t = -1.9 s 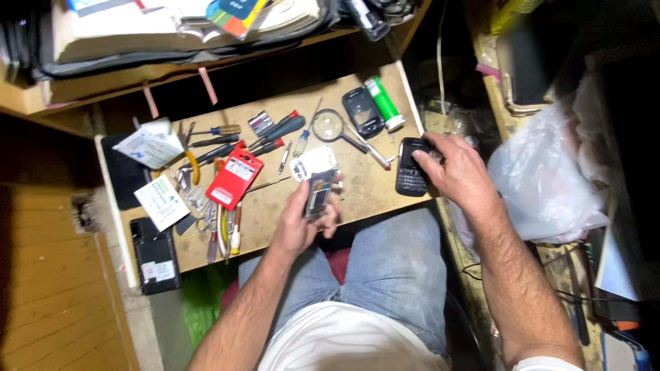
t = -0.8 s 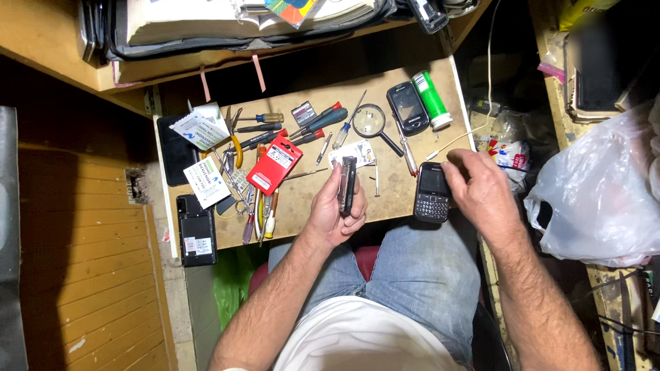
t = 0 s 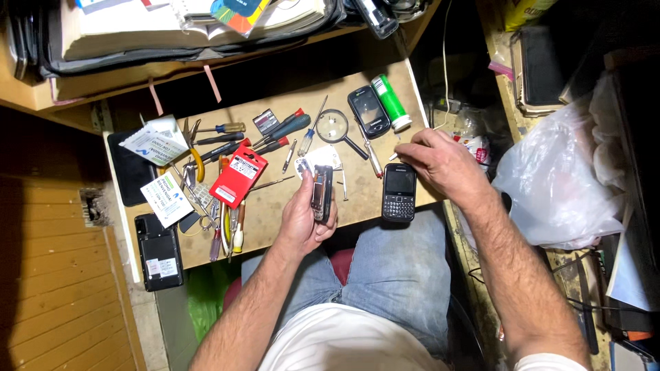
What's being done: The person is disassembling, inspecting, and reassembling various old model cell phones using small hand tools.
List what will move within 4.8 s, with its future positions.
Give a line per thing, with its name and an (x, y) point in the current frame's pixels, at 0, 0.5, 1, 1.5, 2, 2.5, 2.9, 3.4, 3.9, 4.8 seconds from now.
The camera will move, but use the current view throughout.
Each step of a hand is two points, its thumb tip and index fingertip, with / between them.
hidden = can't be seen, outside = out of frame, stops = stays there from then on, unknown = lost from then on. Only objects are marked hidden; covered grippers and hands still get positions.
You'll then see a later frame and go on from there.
black LG phone body with green circuit board: (323, 193) (342, 167) (356, 162) (356, 164) (339, 171) (342, 174) (345, 175) (344, 175) (340, 175) (353, 186)
white charging cable: (447, 98) (453, 96) (450, 92) (458, 93) (446, 96) (436, 96) (428, 96) (437, 97) (434, 94) (423, 92)
left hand: (305, 172)/(330, 198) (325, 147)/(351, 177) (339, 143)/(364, 173) (336, 143)/(364, 166) (324, 148)/(349, 170) (328, 149)/(354, 172) (330, 150)/(355, 175) (326, 150)/(353, 177) (335, 170)/(348, 165) (350, 197)/(349, 180)
right hand: (405, 157)/(398, 151) (393, 171)/(392, 162) (381, 184)/(380, 176) (379, 186)/(378, 179) (380, 191)/(379, 185) (367, 196)/(363, 189) (358, 198)/(354, 191) (362, 201)/(360, 192) (369, 201)/(369, 192) (379, 177)/(377, 161)

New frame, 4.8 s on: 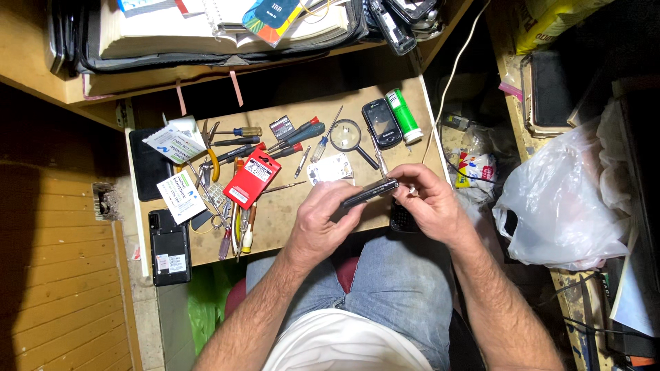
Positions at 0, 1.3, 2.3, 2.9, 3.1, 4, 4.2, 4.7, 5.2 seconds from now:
black LG phone body with green circuit board: (367, 195) (324, 184) (310, 198) (309, 204) (309, 205) (305, 202) stops
white charging cable: (440, 108) (482, 111) (447, 114) stops
left hand: (364, 205)/(364, 188) (316, 193)/(313, 181) (288, 182)/(334, 186) (291, 189)/(329, 208) (291, 190)/(328, 208) (289, 184)/(328, 200) (286, 188)/(320, 196) (288, 187)/(321, 185) (292, 189)/(322, 201)
right hand: (392, 188)/(391, 172) (421, 168)/(418, 162) (377, 185)/(376, 172) (319, 205)/(314, 186) (319, 203)/(313, 188) (320, 192)/(315, 178) (314, 201)/(308, 190) (306, 212)/(305, 201) (306, 208)/(305, 182)

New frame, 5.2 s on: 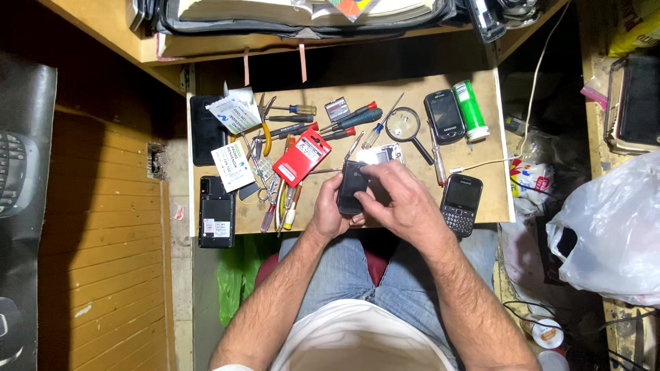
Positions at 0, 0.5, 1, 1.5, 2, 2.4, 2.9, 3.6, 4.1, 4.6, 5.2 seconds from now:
black LG phone body with green circuit board: (353, 188) (366, 181) (369, 186) (362, 188) (360, 196) (357, 196) (357, 192) (353, 190) (344, 187) (333, 195) (334, 196)
silver phone board with yellow patch: hidden hidden hidden hidden hidden hidden hidden (370, 176) (373, 174) (372, 198) (348, 206)
left hand: (341, 173)/(370, 189) (360, 196)/(368, 163) (368, 203)/(367, 165) (358, 192)/(361, 165) (353, 185)/(359, 171) (354, 183)/(359, 173) (360, 188)/(352, 173) (347, 181)/(352, 164) (326, 174)/(346, 168) (336, 191)/(334, 174) (335, 194)/(331, 182)
right hand: (358, 194)/(361, 168) (368, 202)/(374, 168) (371, 203)/(374, 168) (367, 210)/(369, 173) (369, 204)/(364, 181) (368, 205)/(361, 186) (369, 209)/(360, 191) (381, 193)/(371, 185) (387, 186)/(379, 185) (390, 199)/(385, 200) (364, 209)/(369, 212)

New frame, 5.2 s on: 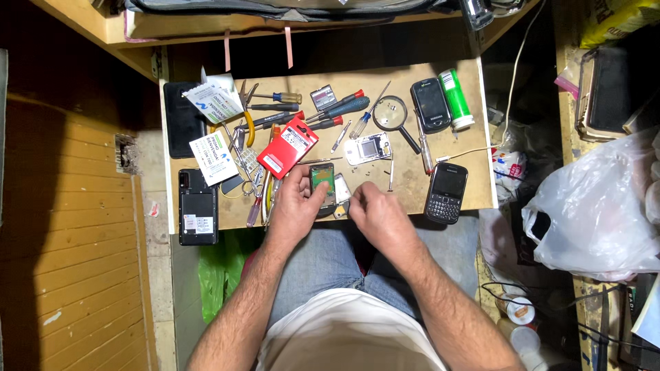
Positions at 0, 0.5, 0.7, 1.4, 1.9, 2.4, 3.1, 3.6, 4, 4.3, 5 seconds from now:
black LG phone body with green circuit board: (323, 188) (317, 203) (322, 204) (322, 203) (335, 180) stops
white phone inner frame: (367, 148) (367, 148) (367, 148) (360, 140) stops
left hand: (324, 185)/(319, 173) (312, 201)/(311, 184) (313, 206)/(312, 188) (315, 203)/(314, 188) (326, 180)/(329, 156) (325, 178)/(323, 148) (324, 179)/(323, 149) (321, 175)/(318, 146) stops
right hand: (353, 199)/(358, 203) (399, 165)/(396, 157) (387, 161)/(383, 155) (380, 152)/(379, 147) (375, 169)/(374, 165) (370, 166)/(371, 164) (358, 152)/(351, 148) (373, 178)/(369, 170) (370, 176)/(370, 175) (367, 170)/(367, 167) (334, 165)/(331, 161)

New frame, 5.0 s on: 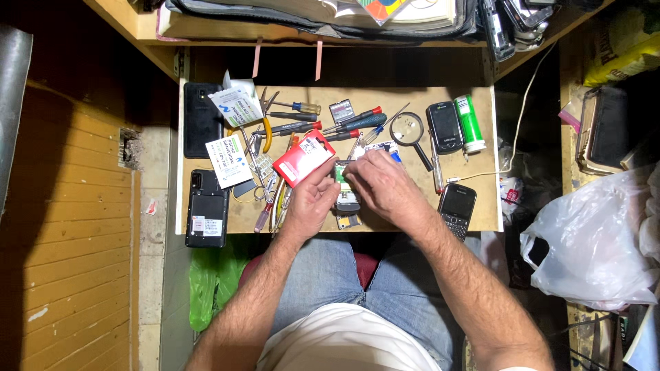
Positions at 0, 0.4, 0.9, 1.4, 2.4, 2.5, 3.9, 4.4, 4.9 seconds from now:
right hand: (351, 177)/(348, 173) (384, 166)/(379, 161) (384, 194)/(383, 186) (373, 183)/(374, 180) (377, 188)/(375, 182) (374, 188)/(372, 182) (369, 177)/(369, 174) (348, 173)/(343, 169) (370, 167)/(365, 160)

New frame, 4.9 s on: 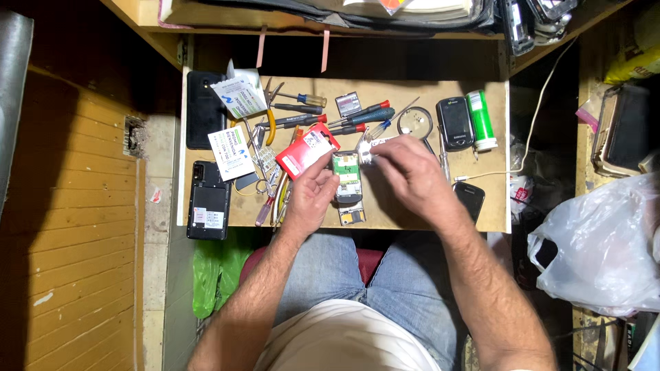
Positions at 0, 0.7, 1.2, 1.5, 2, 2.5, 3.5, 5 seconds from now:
white phone inner frame: (372, 149) (372, 149) (372, 149) (372, 149) (372, 149) (388, 150) (397, 159) (437, 193)
left hand: (335, 182)/(331, 152) (323, 176)/(316, 151) (329, 177)/(323, 150) (331, 176)/(324, 148) (331, 177)/(324, 149) (331, 176)/(324, 148) (331, 176)/(325, 149) (336, 178)/(330, 149)
right hand: (376, 163)/(372, 156) (373, 184)/(376, 185) (358, 169)/(359, 166) (349, 167)/(347, 163) (433, 140)/(431, 130) (401, 166)/(392, 138) (411, 164)/(406, 158) (434, 205)/(439, 191)

